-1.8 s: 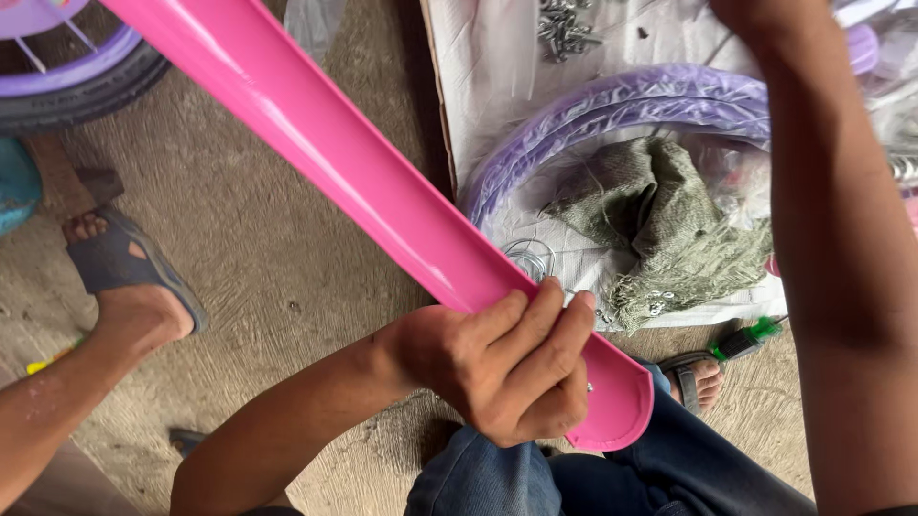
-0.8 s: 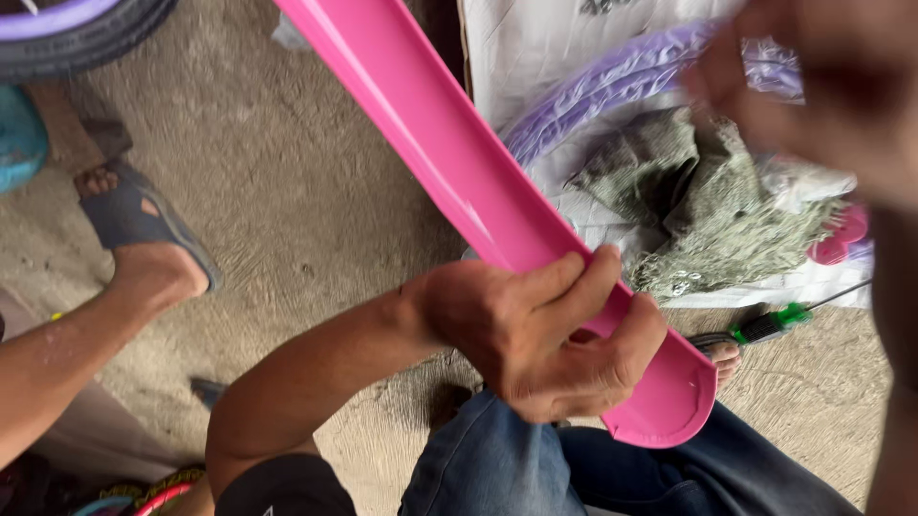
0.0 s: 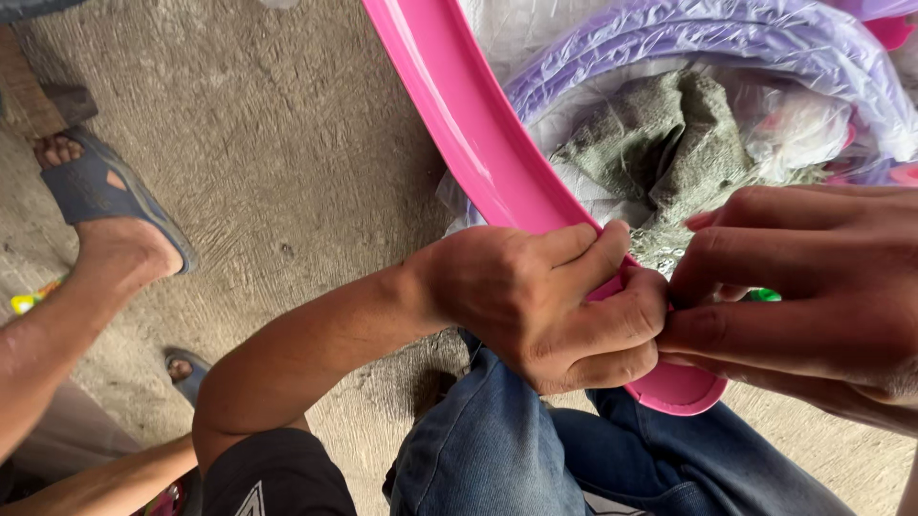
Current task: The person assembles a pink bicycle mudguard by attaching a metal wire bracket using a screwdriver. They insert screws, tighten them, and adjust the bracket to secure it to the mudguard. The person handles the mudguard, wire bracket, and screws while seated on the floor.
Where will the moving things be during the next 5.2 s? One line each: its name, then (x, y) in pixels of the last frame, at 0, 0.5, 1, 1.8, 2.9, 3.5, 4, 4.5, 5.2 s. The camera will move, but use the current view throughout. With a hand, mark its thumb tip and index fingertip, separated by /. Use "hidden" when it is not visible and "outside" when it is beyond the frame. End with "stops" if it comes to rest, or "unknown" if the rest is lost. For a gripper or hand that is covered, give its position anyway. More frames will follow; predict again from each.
pink bicycle mudguard: (495, 158) (499, 156) (492, 162) (502, 172) (491, 172) (489, 197) (562, 362) outside (450, 509)
green-handled screwdriver: (763, 295) (763, 295) (763, 295) (763, 295) (763, 295) (763, 295) (776, 325) (837, 449) (743, 444)
metal wire bracket: hidden hidden hidden hidden hidden hidden (681, 439) outside outside
left hand: (656, 348)/(620, 302) (655, 336)/(625, 301) (660, 329)/(611, 296) (668, 341)/(633, 313) (641, 388)/(654, 350) (657, 372)/(652, 331) (732, 427)/(716, 412) (630, 503)/outside (649, 507)/outside
right hand: (683, 372)/(660, 337) (702, 375)/(644, 333) (680, 355)/(648, 323) (705, 386)/(681, 360) (782, 466)/(690, 372) (810, 283)/(813, 210) (718, 312)/(763, 318) (789, 433)/(805, 428) outside/(795, 515)

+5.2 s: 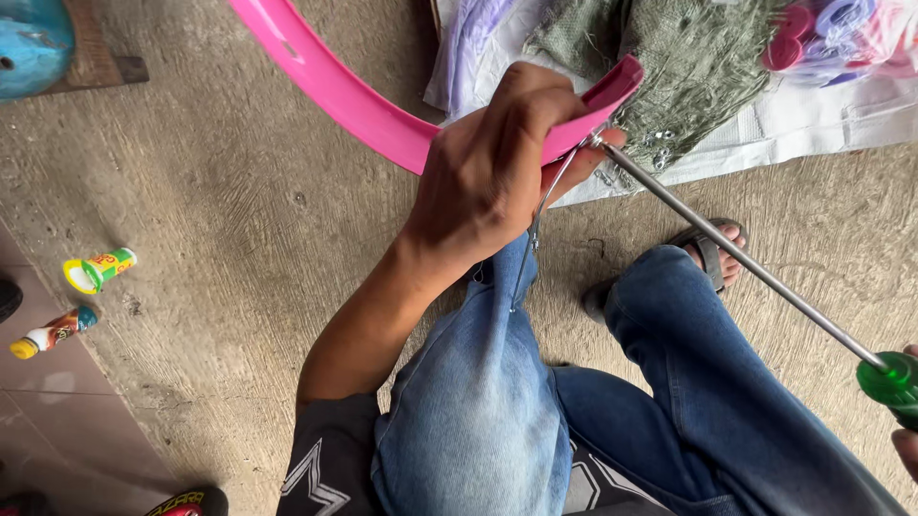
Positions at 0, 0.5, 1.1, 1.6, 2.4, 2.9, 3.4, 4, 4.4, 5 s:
pink bicycle mudguard: (390, 129) (409, 127) (382, 143) (369, 142) (381, 140) (391, 135) (399, 135) (397, 129) (398, 129) (387, 152)
green-handled screwdriver: (789, 294) (793, 300) (765, 277) (737, 268) (735, 250) (734, 255) (742, 258) (739, 265) (726, 265) (723, 270)
metal wire bracket: (562, 169) (574, 167) (562, 154) (560, 153) (561, 164) (562, 170) (567, 187) (564, 193) (564, 188) (558, 202)
left hand: (616, 141)/(572, 101) (621, 133)/(594, 101) (597, 124)/(560, 105) (583, 120)/(555, 100) (586, 119)/(558, 103) (589, 129)/(570, 107) (590, 136)/(578, 122) (581, 139)/(576, 128) (579, 134)/(576, 127) (577, 153)/(569, 142)
right hand: (864, 393)/(880, 373) (860, 395)/(878, 366) (833, 370)/(854, 330) (810, 356)/(829, 308) (843, 324)/(810, 286) (830, 326)/(801, 297) (844, 318)/(812, 296) (845, 331)/(806, 293) (822, 323)/(789, 292) (808, 337)/(785, 303)

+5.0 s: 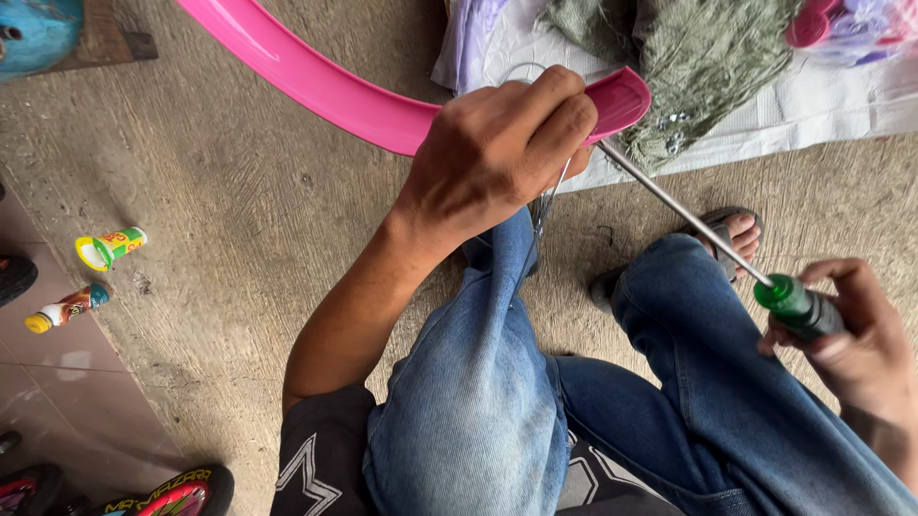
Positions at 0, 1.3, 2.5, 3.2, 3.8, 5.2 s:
pink bicycle mudguard: (384, 120) (401, 97) (464, 122) (460, 116) (456, 114) (446, 112)
green-handled screwdriver: (734, 257) (719, 252) (766, 322) (773, 308) (776, 311) (756, 312)
metal wire bracket: (561, 176) (568, 171) (635, 158) (631, 153) (624, 148) (620, 152)
left hand: (583, 125)/(573, 112) (597, 124)/(585, 99) (629, 271)/(638, 240) (627, 265)/(639, 238) (632, 274)/(640, 233) (611, 241)/(624, 223)
right hand: (822, 327)/(799, 291) (813, 293)/(771, 272) (794, 344)/(770, 305) (798, 327)/(771, 297) (802, 314)/(754, 289) (787, 334)/(760, 304)

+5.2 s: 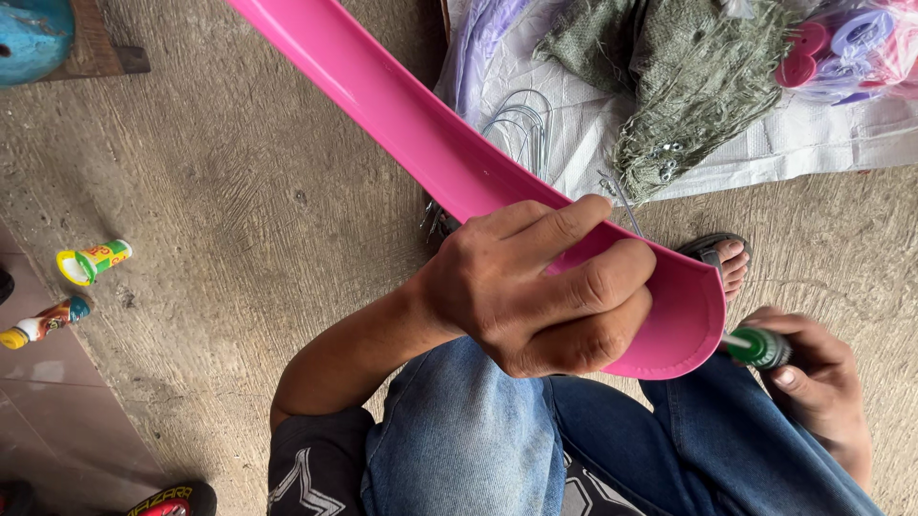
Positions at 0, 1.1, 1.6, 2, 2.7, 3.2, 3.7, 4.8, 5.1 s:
pink bicycle mudguard: (459, 169) (391, 138) (401, 145) (402, 147) (408, 152) stops
green-handled screwdriver: (749, 345) (739, 296) (726, 285) (734, 288) (743, 289) (755, 292) (743, 290) (763, 300) (756, 303)
metal wire bracket: (631, 216) (571, 248) (577, 228) (578, 224) (582, 232) (583, 236) (582, 230) (580, 211) (581, 219)
left hand: (622, 303)/(635, 286) (619, 179)/(623, 160) (617, 178)/(619, 152) (616, 186)/(621, 151) (618, 177)/(625, 151) (623, 192)/(630, 161) (626, 186)/(630, 152) (614, 173)/(608, 149) (621, 179)/(618, 150)
right hand: (779, 369)/(751, 336) (796, 375)/(796, 325) (795, 362)/(774, 320) (800, 363)/(798, 328) (837, 347)/(791, 313) (842, 354)/(818, 324) (796, 354)/(802, 323) (817, 389)/(845, 340) (875, 375)/(811, 340)

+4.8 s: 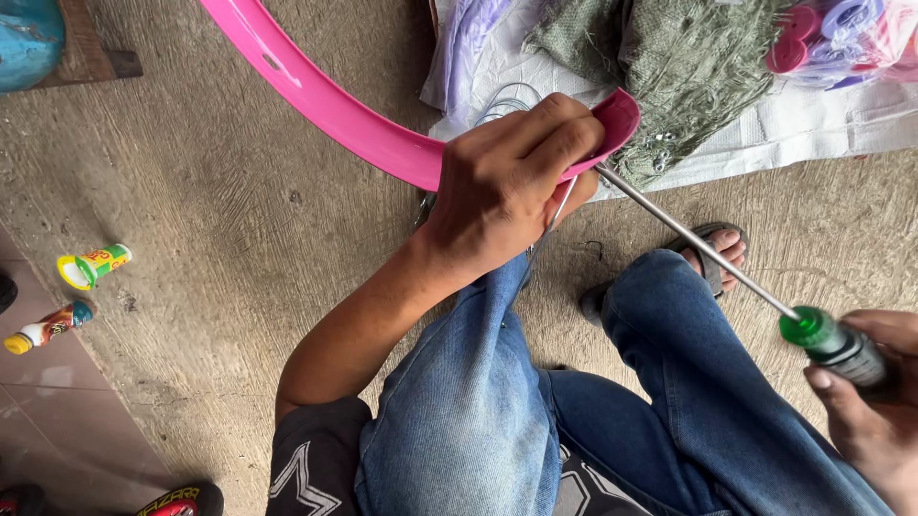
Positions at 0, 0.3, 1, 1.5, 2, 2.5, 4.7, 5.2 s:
pink bicycle mudguard: (390, 146) (393, 147) (383, 148) (348, 137) (450, 1) outside outside outside
green-handled screwdriver: (757, 288) (751, 291) (756, 295) (727, 257) (643, 189) stops
metal wire bracket: (564, 201) (564, 208) (569, 216) (539, 170) (553, 101) (564, 46) hidden outside
small metal nut: hidden hidden hidden hidden hidden hidden (564, 7) (648, 62)
left hand: (597, 161)/(588, 137) (603, 167)/(597, 137) (605, 183)/(602, 150) (580, 110)/(569, 92) outside outside (556, 16)/(539, 4) (618, 72)/(606, 57)
right hand: (812, 375)/(840, 326) (871, 360)/(807, 327) (871, 341)/(795, 339) (744, 279)/(733, 253) outside outside unknown

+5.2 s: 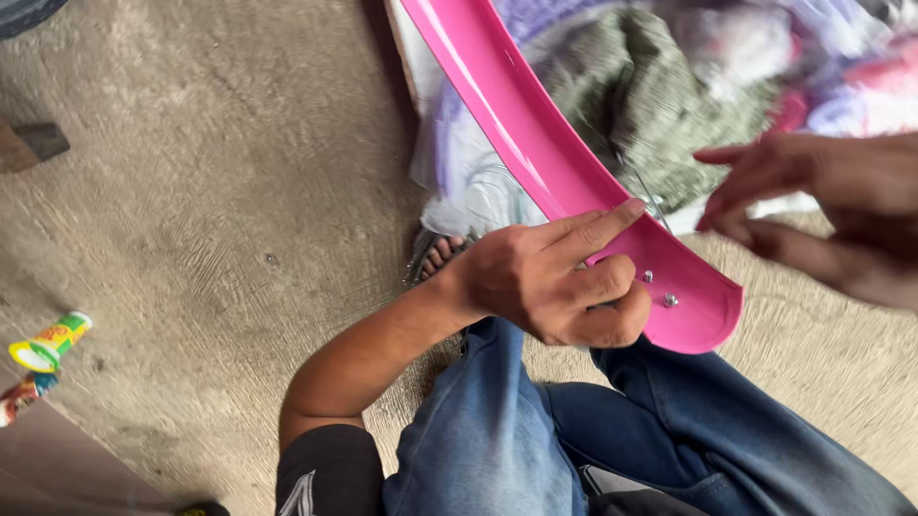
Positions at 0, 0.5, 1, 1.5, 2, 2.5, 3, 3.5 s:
pink bicycle mudguard: (545, 158) (650, 378) (662, 431) (634, 378) (648, 392) (632, 383) (634, 358) (625, 340)
metal wire bracket: (648, 198) hidden hidden hidden hidden hidden (675, 462) (686, 428)
small metal nut: (670, 300) outside outside outside outside outside hidden hidden
small metal nut: hidden (690, 456) (692, 468) (694, 479) (684, 472) hidden hidden hidden
left hand: (638, 291)/(630, 289) (701, 504)/(699, 497) outside (701, 515)/(710, 515) outside (688, 510)/(709, 514) (704, 461)/(701, 444) (699, 432)/(703, 407)
right hand: (714, 219)/(706, 203) (721, 468)/(704, 446) (717, 512)/(701, 491) (719, 507)/(714, 493) (711, 499)/(691, 476) (753, 498)/(714, 485) (839, 492)/(715, 425) (767, 302)/(749, 274)

